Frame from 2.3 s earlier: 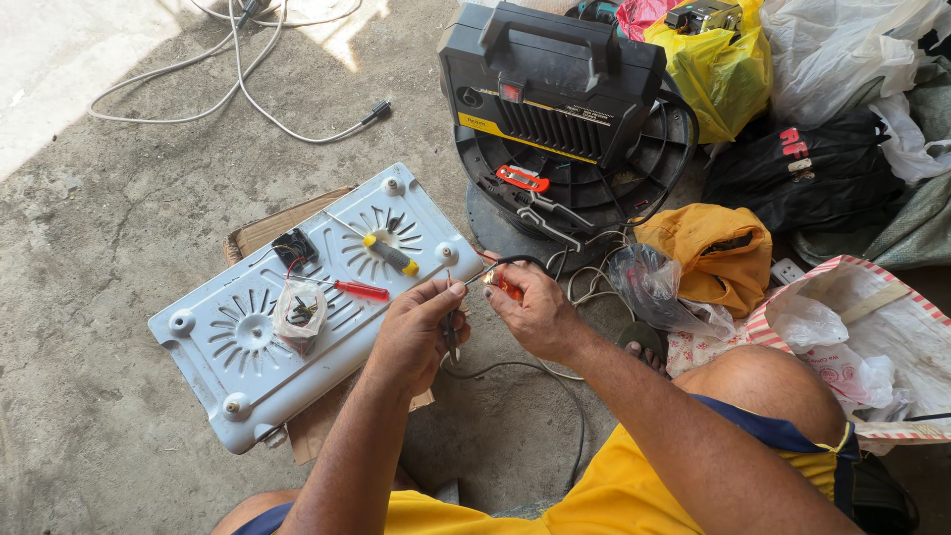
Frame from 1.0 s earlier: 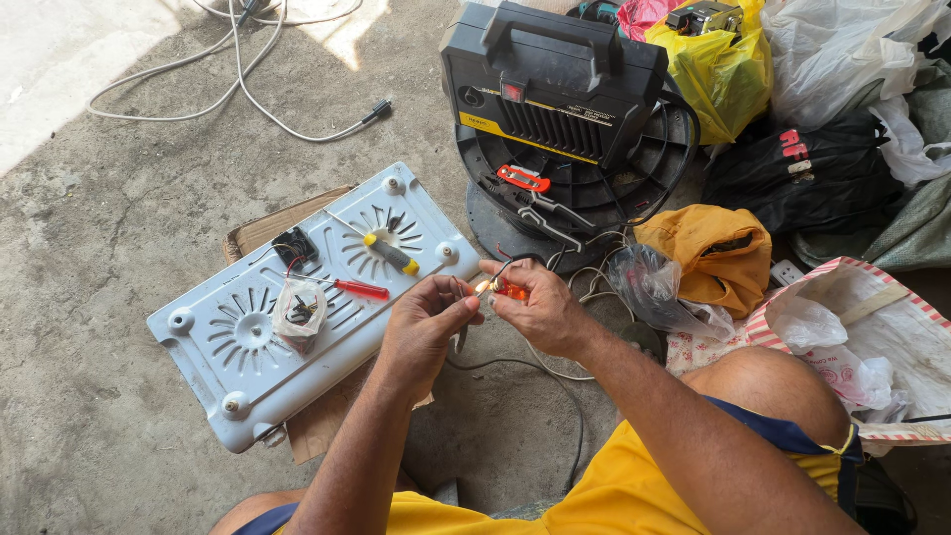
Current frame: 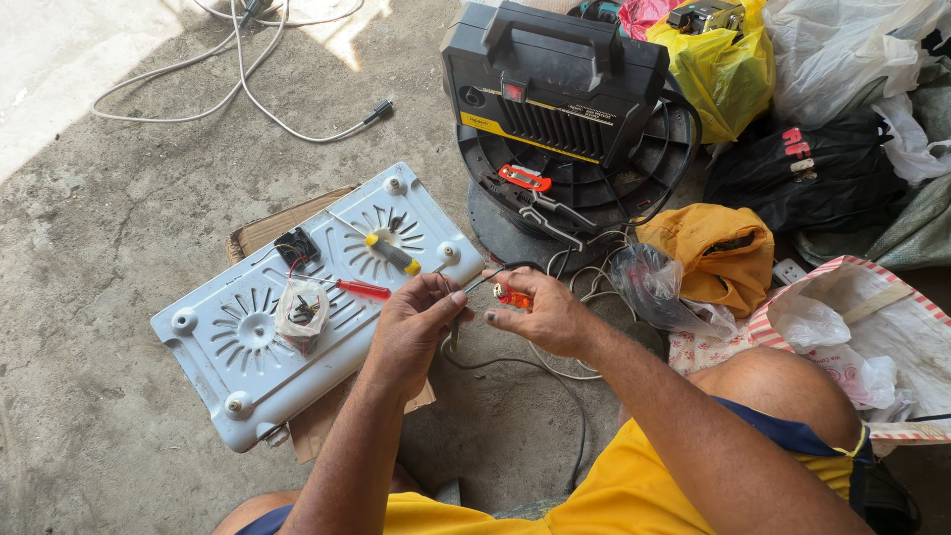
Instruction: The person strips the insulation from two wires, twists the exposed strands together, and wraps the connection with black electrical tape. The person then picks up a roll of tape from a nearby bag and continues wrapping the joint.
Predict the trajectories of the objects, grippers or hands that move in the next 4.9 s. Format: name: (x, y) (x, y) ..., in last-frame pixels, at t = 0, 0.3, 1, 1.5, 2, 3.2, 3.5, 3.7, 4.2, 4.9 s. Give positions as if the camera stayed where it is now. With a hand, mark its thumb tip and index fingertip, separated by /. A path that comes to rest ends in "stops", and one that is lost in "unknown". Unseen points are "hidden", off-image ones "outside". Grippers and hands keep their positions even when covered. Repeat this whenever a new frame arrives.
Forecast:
red lighter: (514, 297) (518, 291) (517, 287) (515, 291) (560, 313) (519, 311) (592, 236) (609, 205) (581, 190) (571, 195)
spliced black power cord: (475, 284) (479, 285) (481, 285) (485, 291) (482, 303) (469, 348) (475, 334) (470, 318) (469, 302) (487, 269)
left hand: (460, 295)/(458, 294) (463, 296)/(461, 294) (466, 299)/(462, 296) (471, 304)/(467, 300) (460, 309)/(456, 304) (452, 347)/(451, 333) (449, 335)/(446, 322) (443, 316)/(443, 303) (445, 300)/(445, 288) (459, 279)/(471, 274)
right hand: (489, 316)/(486, 275) (494, 293)/(490, 279) (497, 292)/(489, 271) (494, 296)/(486, 280) (543, 343)/(540, 323) (514, 347)/(494, 303) (590, 249)/(587, 224) (600, 215)/(610, 196) (583, 194)/(586, 185) (515, 266)/(512, 275)

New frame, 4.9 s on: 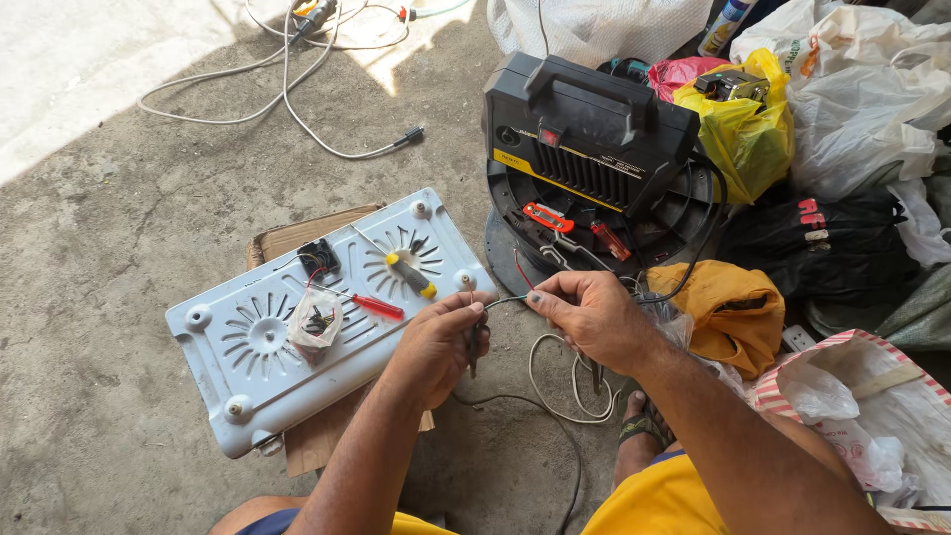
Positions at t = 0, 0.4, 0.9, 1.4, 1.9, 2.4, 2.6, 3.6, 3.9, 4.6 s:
spliced black power cord: (507, 299) (511, 295) (515, 300) (519, 341) (516, 349) (520, 350) (523, 350) (530, 371) (532, 373) (562, 358)
left hand: (479, 306)/(489, 301) (486, 301)/(494, 302) (492, 307)/(498, 302) (499, 349)/(508, 337) (502, 353)/(505, 337) (507, 354)/(511, 341) (508, 356)/(513, 342) (524, 363)/(521, 368) (431, 318)/(436, 328) (337, 308)/(331, 308)
right hand: (535, 299)/(530, 307) (536, 292)/(532, 303) (541, 301)/(535, 290) (539, 332)/(533, 332) (535, 348)/(534, 340) (531, 348)/(536, 337) (531, 348)/(539, 340) (541, 365)/(533, 358) (540, 370)/(536, 358) (577, 359)/(575, 347)

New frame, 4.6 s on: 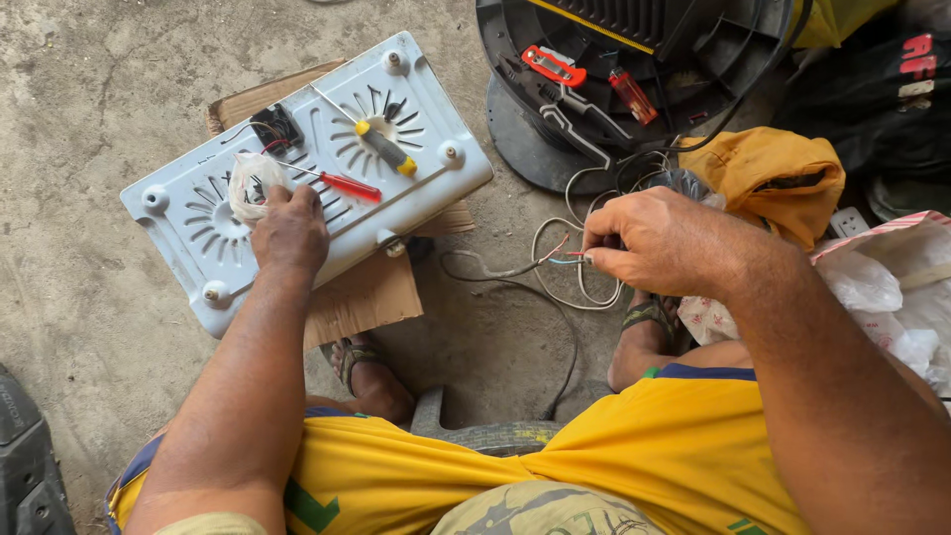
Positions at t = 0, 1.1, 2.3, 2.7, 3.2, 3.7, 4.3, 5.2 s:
spliced black power cord: (565, 260) (552, 180) (499, 189) (500, 199) (502, 190) (505, 197) (500, 204) (502, 206)
left hand: (318, 204)/(313, 203) (523, 191)/(533, 192) (460, 192)/(468, 176) (462, 195)/(469, 180) (461, 191)/(469, 181) (463, 190)/(473, 179) (471, 195)/(481, 183) (477, 206)/(483, 189)
right hand: (582, 262)/(582, 248) (573, 181)/(566, 164) (528, 195)/(524, 183) (524, 204)/(520, 193) (535, 188)/(530, 179) (541, 198)/(528, 187) (529, 208)/(519, 199) (530, 215)/(519, 210)

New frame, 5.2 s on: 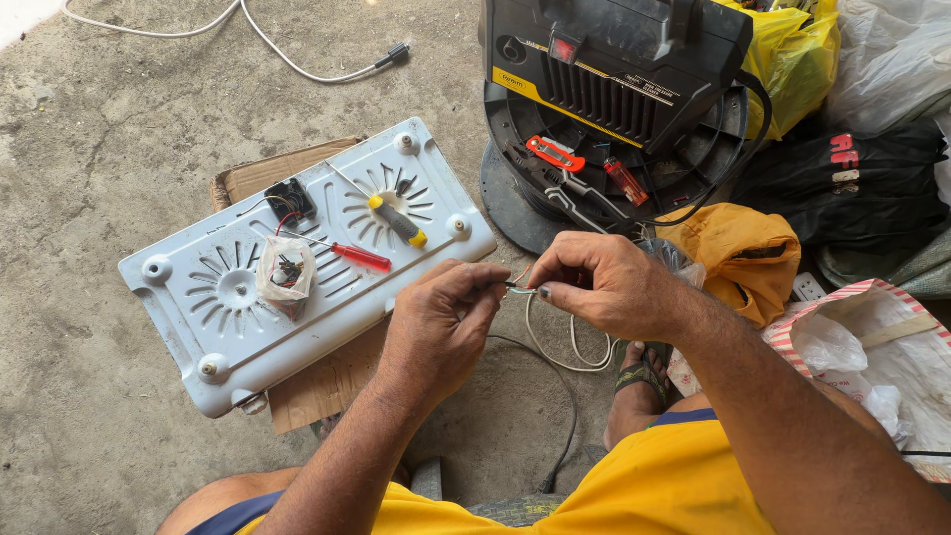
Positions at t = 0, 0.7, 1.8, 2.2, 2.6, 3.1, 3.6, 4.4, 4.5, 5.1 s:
spliced black power cord: (520, 288) (520, 286) (522, 296) (522, 301) (522, 305) (516, 306) (508, 311) (509, 307) (513, 308) (531, 310)
left hand: (500, 289)/(504, 273) (494, 287)/(502, 278) (501, 291)/(503, 290) (514, 305)/(512, 284) (514, 304)/(501, 312) (507, 290)/(494, 300) (505, 293)/(481, 312) (498, 305)/(485, 323) (500, 306)/(484, 325) (524, 293)/(501, 321)
right hand: (545, 296)/(534, 290) (544, 292)/(536, 287) (539, 297)/(530, 293) (539, 303)/(527, 295) (536, 309)/(527, 302) (536, 312)/(528, 307) (522, 313)/(519, 305) (527, 323)/(524, 309) (528, 324)/(527, 307) (551, 327)/(546, 311)

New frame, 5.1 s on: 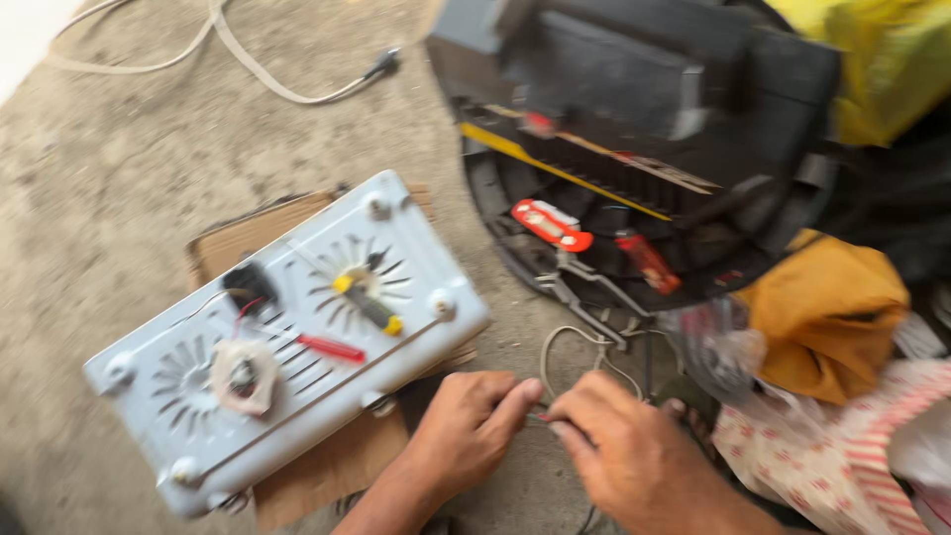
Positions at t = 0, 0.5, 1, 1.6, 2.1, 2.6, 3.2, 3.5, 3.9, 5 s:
spliced black power cord: (541, 412) (528, 380) (493, 381) (500, 357) (506, 364) (508, 364) (520, 358) stops
left hand: (533, 391)/(508, 417) (476, 388)/(495, 369) (446, 441)/(464, 427) (265, 330)/(294, 316) (301, 349)/(306, 333) (312, 347)/(308, 337) (325, 342)/(313, 330) (315, 336)/(318, 327) (312, 344)/(321, 323) (312, 336)/(317, 318)
right hand: (563, 438)/(558, 418) (573, 382)/(566, 361) (544, 364)/(537, 344) (531, 358)/(524, 342) (543, 368)/(531, 349) (544, 370)/(534, 349) (552, 365)/(548, 346) (553, 367)/(550, 348) stops

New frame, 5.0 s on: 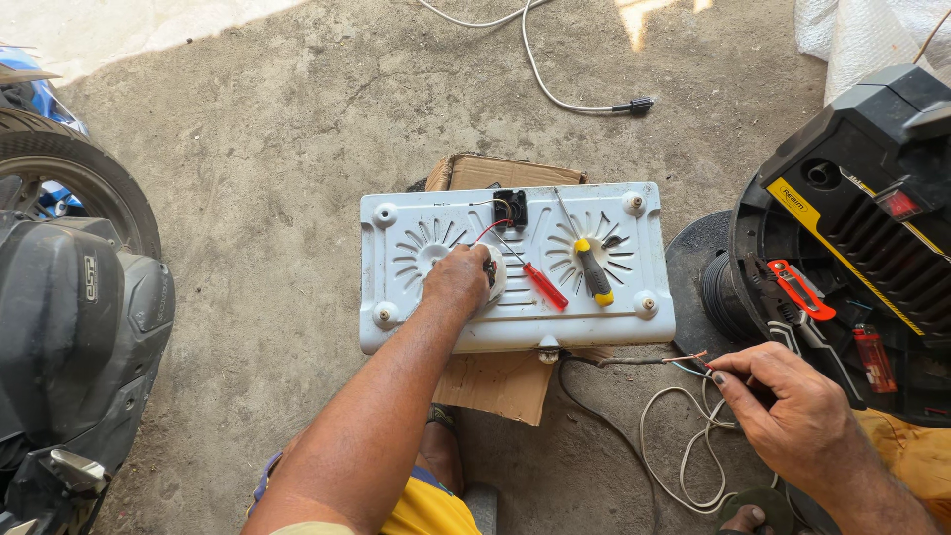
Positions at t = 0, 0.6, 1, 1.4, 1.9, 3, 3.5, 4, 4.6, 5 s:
spliced black power cord: (687, 361) (685, 361) (680, 363) (660, 352) (665, 347) (672, 352) (674, 353) (680, 348) (687, 350) (694, 351)
left hand: (480, 272)/(484, 261) (477, 285)/(479, 267) (485, 273)/(483, 261) (597, 318)/(608, 309) (647, 336)/(648, 317) (655, 356)/(660, 349) (666, 362)/(668, 334) (663, 342)/(658, 339) (672, 332)/(672, 333) (677, 337)/(686, 325)
right hand: (718, 379)/(718, 364) (713, 377)/(713, 364) (713, 376)/(709, 359) (692, 366)/(685, 353) (693, 362)/(693, 353) (690, 365)/(690, 352) (691, 366)/(692, 353) (699, 358)/(696, 347) (730, 363)/(726, 352) (733, 359)/(720, 344)

